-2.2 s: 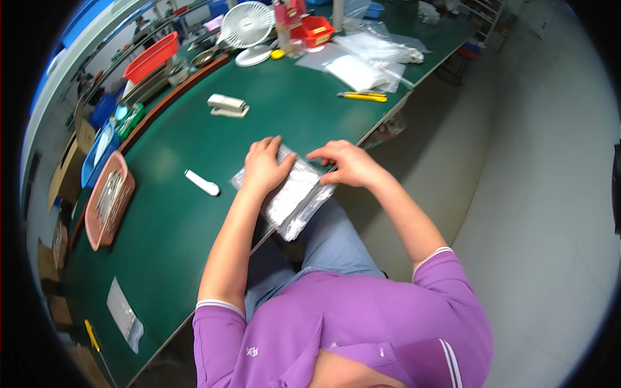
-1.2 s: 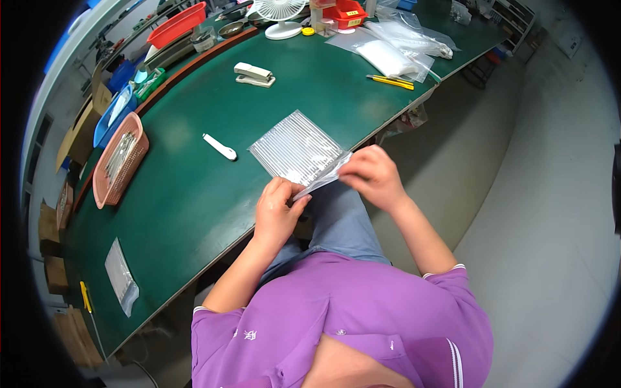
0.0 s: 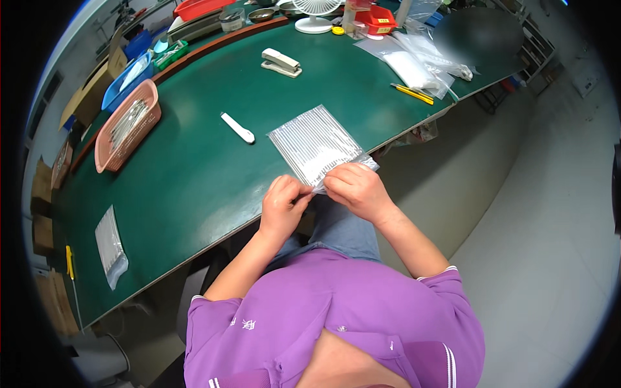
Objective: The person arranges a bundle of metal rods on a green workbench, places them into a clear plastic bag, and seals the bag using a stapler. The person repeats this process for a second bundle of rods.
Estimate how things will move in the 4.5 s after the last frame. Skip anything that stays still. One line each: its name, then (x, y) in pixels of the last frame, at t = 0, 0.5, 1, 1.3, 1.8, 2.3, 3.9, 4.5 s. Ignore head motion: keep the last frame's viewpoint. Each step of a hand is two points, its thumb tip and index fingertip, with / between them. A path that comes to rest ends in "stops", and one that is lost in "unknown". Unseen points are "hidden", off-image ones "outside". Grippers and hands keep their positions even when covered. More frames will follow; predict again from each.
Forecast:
left hand: (309, 196)/(306, 193) (314, 198)/(307, 193) (308, 196)/(304, 193) (314, 198)/(310, 192) (314, 196)/(312, 188) (315, 199)/(310, 192) (327, 195)/(325, 192) (348, 169)/(341, 166)
right hand: (329, 191)/(331, 184) (323, 194)/(324, 187) (325, 194)/(322, 190) (326, 196)/(325, 192) (326, 200)/(331, 197) (326, 203)/(325, 196) (360, 173)/(360, 166) (361, 165)/(364, 159)

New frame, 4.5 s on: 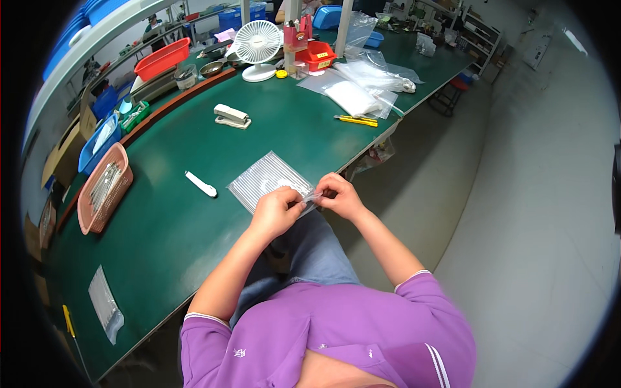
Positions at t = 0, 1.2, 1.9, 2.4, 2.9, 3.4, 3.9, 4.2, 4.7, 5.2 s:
clear plastic bag of metal rods: (273, 188) (273, 191) (272, 192) (272, 191) (271, 190) (271, 190) (274, 192) (273, 196) (273, 200) (278, 200)
left hand: (303, 206)/(297, 205) (275, 237)/(269, 237) (273, 235)/(268, 234) (278, 231)/(275, 231) (290, 222)/(284, 222) (298, 214)/(293, 214) (283, 234)/(276, 234) (273, 246)/(263, 236) (265, 254)/(259, 238) (266, 239)/(270, 213)
right hand: (316, 200)/(317, 194) (324, 197)/(323, 194) (323, 199)/(321, 196) (319, 203)/(316, 200) (311, 207)/(311, 204) (308, 211)/(306, 208) (325, 198)/(333, 192) (329, 212)/(326, 187) (308, 224)/(301, 216) (305, 244)/(299, 242)

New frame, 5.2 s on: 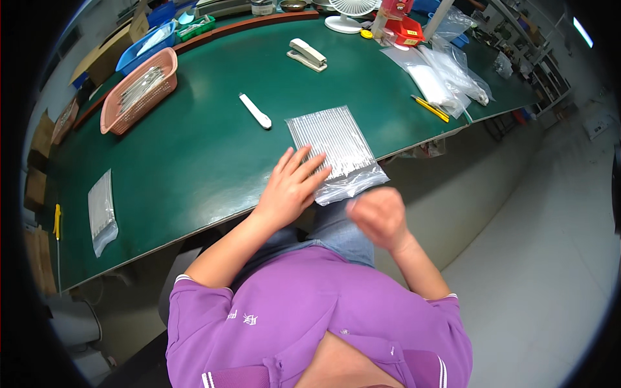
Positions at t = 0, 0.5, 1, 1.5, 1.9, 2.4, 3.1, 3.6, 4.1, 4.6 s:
white stapler: (308, 54) (308, 54) (308, 54) (308, 54) (304, 54) (392, 70) (375, 211) (374, 207) (368, 203) (368, 201)
left hand: (309, 190)/(326, 165) (330, 196)/(342, 187) (326, 204)/(341, 196) (334, 231)/(339, 222) (324, 231)/(334, 227) (342, 228)/(350, 213) (354, 185)/(354, 187) (354, 188)/(355, 188) (354, 190)/(354, 188) (356, 192)/(355, 185)
right hand: (353, 211)/(351, 207) (372, 184)/(368, 178) (383, 170)/(375, 175) (340, 125)/(343, 112) (305, 66)/(318, 48) (390, 75)/(390, 69) (370, 216)/(373, 204) (368, 212)/(376, 195) (362, 202)/(369, 190) (369, 193)/(360, 192)

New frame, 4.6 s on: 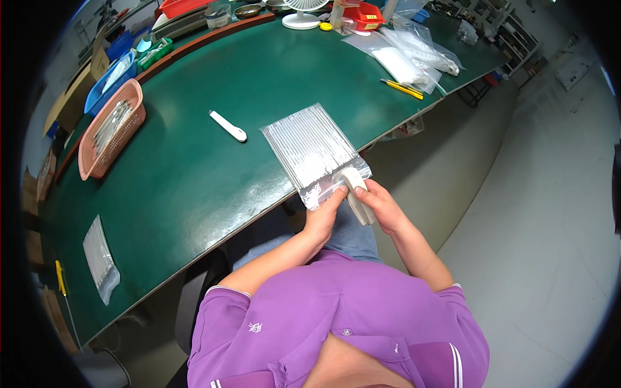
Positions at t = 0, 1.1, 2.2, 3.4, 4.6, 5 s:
white stapler: (357, 194) (352, 203) (338, 207) (373, 201) (372, 192) (373, 189)
left hand: (343, 188)/(341, 180) (320, 189)/(322, 187) (317, 197)/(317, 195) (336, 188)/(340, 182) (355, 176)/(355, 180) (356, 178)/(355, 183)
right hand: (356, 186)/(348, 186) (353, 196)/(343, 192) (335, 201)/(330, 197) (378, 193)/(366, 186) (367, 186)/(363, 179) (367, 183)/(362, 178)

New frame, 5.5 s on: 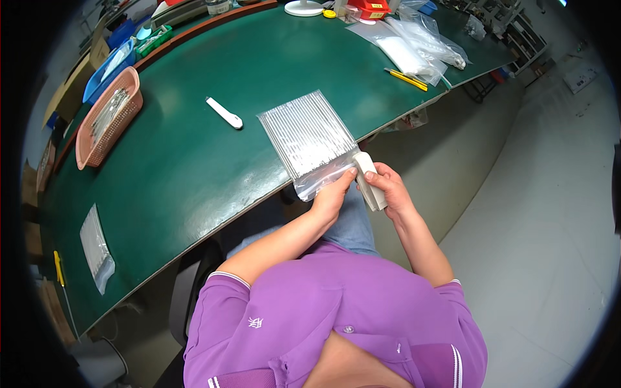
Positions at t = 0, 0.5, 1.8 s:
white stapler: (370, 180) (368, 183) (323, 76)
left hand: (353, 168)/(353, 173) (362, 165)/(366, 161) (90, 234)/(88, 229)
right hand: (365, 173)/(362, 168) (365, 176)/(364, 168) (330, 182)/(297, 158)

